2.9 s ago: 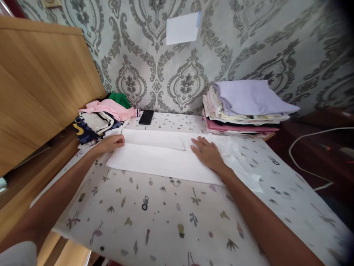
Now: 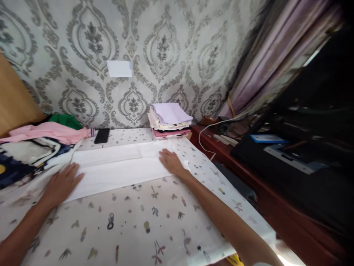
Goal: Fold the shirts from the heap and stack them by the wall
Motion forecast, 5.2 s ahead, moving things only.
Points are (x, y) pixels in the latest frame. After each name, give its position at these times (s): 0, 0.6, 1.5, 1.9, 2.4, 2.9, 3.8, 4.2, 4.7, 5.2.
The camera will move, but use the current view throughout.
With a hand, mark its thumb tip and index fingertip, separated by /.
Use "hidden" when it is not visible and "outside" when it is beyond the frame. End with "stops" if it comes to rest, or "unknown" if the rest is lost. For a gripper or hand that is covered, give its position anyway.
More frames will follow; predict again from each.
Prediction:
white shirt: (126, 166) (135, 162) (144, 160) (150, 161) (150, 161) stops
left hand: (82, 176)/(85, 169) (84, 150)/(88, 148) (114, 139)/(115, 137) (134, 146)/(129, 144) (135, 142)/(134, 141) (139, 161)/(134, 157) (136, 157)/(131, 154) (131, 157)/(132, 148) (135, 158)/(137, 158) (138, 153)/(141, 152)
right hand: (162, 157)/(160, 153) (64, 204)/(69, 196) (111, 177)/(112, 172) (131, 174)/(132, 173) (141, 171)/(137, 167) (133, 173)/(132, 162) (134, 149)/(136, 155) (136, 157)/(137, 158) (138, 154)/(139, 158) (146, 173)/(143, 164)

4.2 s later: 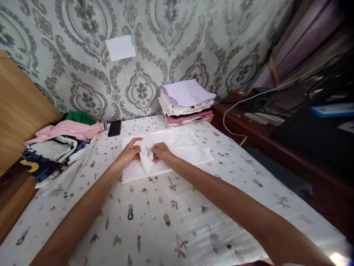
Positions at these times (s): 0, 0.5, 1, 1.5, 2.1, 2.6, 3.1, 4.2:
left hand: (142, 151)/(143, 140) (147, 151)/(149, 151) (149, 145)/(153, 143) (146, 144)/(149, 145) (146, 147)/(156, 150) (149, 144)/(151, 142) (164, 168)/(163, 157) (129, 150)/(128, 153)
right hand: (148, 150)/(149, 151) (149, 147)/(151, 151) (160, 166)/(157, 157) (158, 167)/(159, 166) (158, 167)/(156, 162) (163, 168)/(163, 168) (143, 151)/(141, 144) (145, 135)/(143, 130)

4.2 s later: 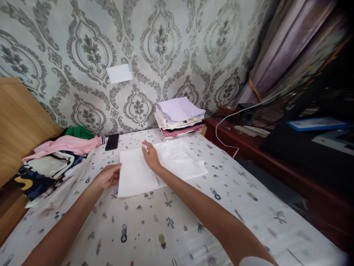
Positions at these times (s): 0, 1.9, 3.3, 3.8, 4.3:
white shirt: (158, 165) (185, 163) (155, 196) (160, 194) (161, 197)
right hand: (140, 149)/(138, 144) (206, 169)/(202, 160) (186, 176)/(185, 173) (183, 166)/(182, 166) (136, 168)/(131, 163)

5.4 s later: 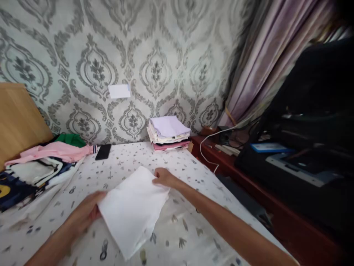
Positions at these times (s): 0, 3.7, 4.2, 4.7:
white shirt: (134, 209) (166, 128) stops
pink polo shirt: (55, 152) (143, 201) (150, 198) (156, 199)
left hand: (112, 193)/(108, 195) (116, 196)/(118, 189) (100, 193)/(106, 193) (112, 159)/(111, 161)
right hand: (155, 181)/(155, 179) (138, 189)/(139, 187) (157, 171)/(162, 174) (172, 166)/(171, 168)

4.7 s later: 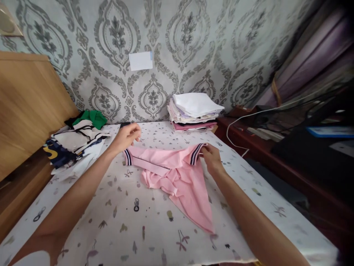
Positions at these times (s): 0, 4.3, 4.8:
pink polo shirt: (174, 176) (152, 185) (152, 185)
left hand: (140, 135)/(138, 137) (126, 169)/(122, 174) (150, 159)/(150, 159)
right hand: (198, 146)/(197, 148) (209, 179)/(214, 188) (195, 147)/(192, 148)

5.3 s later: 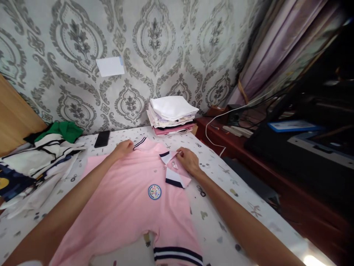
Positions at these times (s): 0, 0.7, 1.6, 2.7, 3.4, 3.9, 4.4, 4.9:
pink polo shirt: (136, 198) (142, 190) (141, 189) (137, 182) (134, 186) stops
left hand: (132, 146)/(133, 146) (151, 133)/(150, 132) (89, 156)/(90, 158) (90, 157)/(91, 159) (90, 158)/(93, 157) (87, 181)/(84, 185) (76, 185)/(76, 189) (105, 182)/(109, 169)
right hand: (178, 154)/(176, 154) (182, 151)/(180, 152) (150, 139)/(144, 135) (68, 256)/(74, 238) outside (89, 260)/(86, 263) (80, 242)/(80, 248) (73, 239)/(69, 222)

